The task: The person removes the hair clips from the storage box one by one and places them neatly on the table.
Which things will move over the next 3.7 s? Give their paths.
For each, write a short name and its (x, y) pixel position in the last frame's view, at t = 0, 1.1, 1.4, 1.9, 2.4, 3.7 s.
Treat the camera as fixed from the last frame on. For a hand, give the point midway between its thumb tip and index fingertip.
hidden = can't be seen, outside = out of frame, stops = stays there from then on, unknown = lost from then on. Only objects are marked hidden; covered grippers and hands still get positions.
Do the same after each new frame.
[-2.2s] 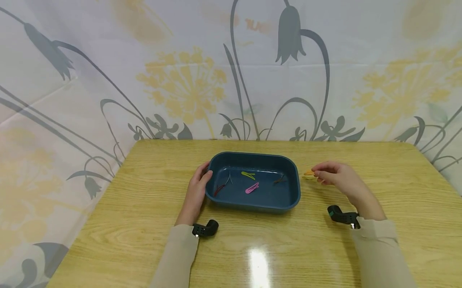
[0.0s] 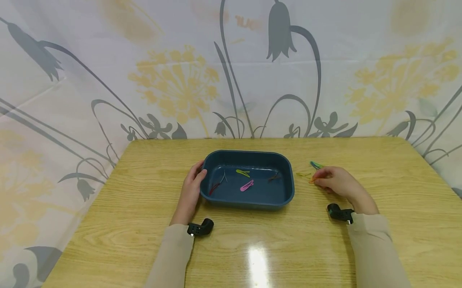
right hand: (314, 180) (304, 163) (297, 163) (285, 165) (278, 171) (272, 177)

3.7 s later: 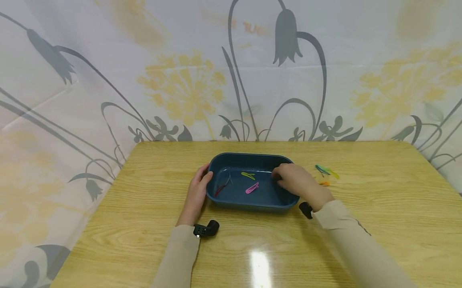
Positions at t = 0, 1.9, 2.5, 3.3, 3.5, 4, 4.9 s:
brown hair clip: hidden hidden (275, 179) (275, 174) (276, 173) (284, 166) (295, 161)
right hand: (277, 180) (273, 179) (272, 175) (274, 169) (277, 167) (287, 161) (300, 157)

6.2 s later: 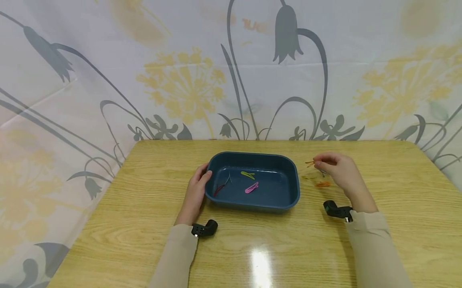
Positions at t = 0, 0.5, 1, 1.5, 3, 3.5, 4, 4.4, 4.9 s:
brown hair clip: (310, 163) (309, 169) (312, 170) stops
right hand: (315, 160) (313, 165) (316, 168) (318, 170) (315, 162) (307, 160) (300, 157) (292, 157) (279, 163)

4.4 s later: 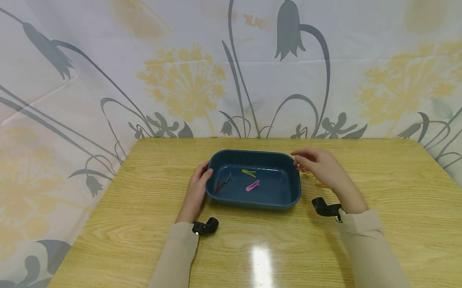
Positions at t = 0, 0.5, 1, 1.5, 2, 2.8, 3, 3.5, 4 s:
right hand: (294, 155) (280, 161) (274, 168) (268, 179) (267, 179) (253, 178) (253, 178) (252, 184) (258, 187)

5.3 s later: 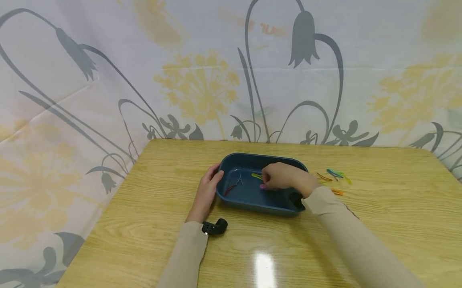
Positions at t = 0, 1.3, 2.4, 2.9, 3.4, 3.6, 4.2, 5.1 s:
pink hair clip: (262, 186) (273, 174) (284, 174) (295, 169) (305, 168) (311, 168) (318, 169) (330, 174)
right hand: (266, 186) (275, 176) (285, 174) (295, 170) (305, 168) (310, 167) (317, 168) (328, 175)

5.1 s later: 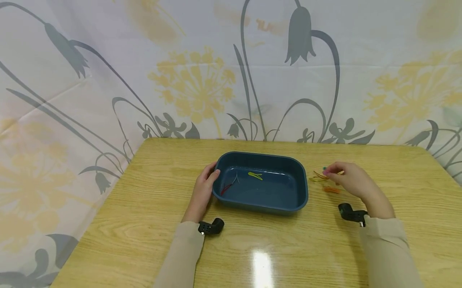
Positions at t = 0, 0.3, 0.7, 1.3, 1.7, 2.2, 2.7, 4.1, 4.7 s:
pink hair clip: (326, 173) (329, 175) (332, 180) (333, 183) (333, 183) (333, 182) (333, 182) (337, 186) (337, 186)
right hand: (325, 173) (328, 177) (330, 180) (332, 183) (333, 185) (334, 185) (332, 183) (329, 164) (318, 161)

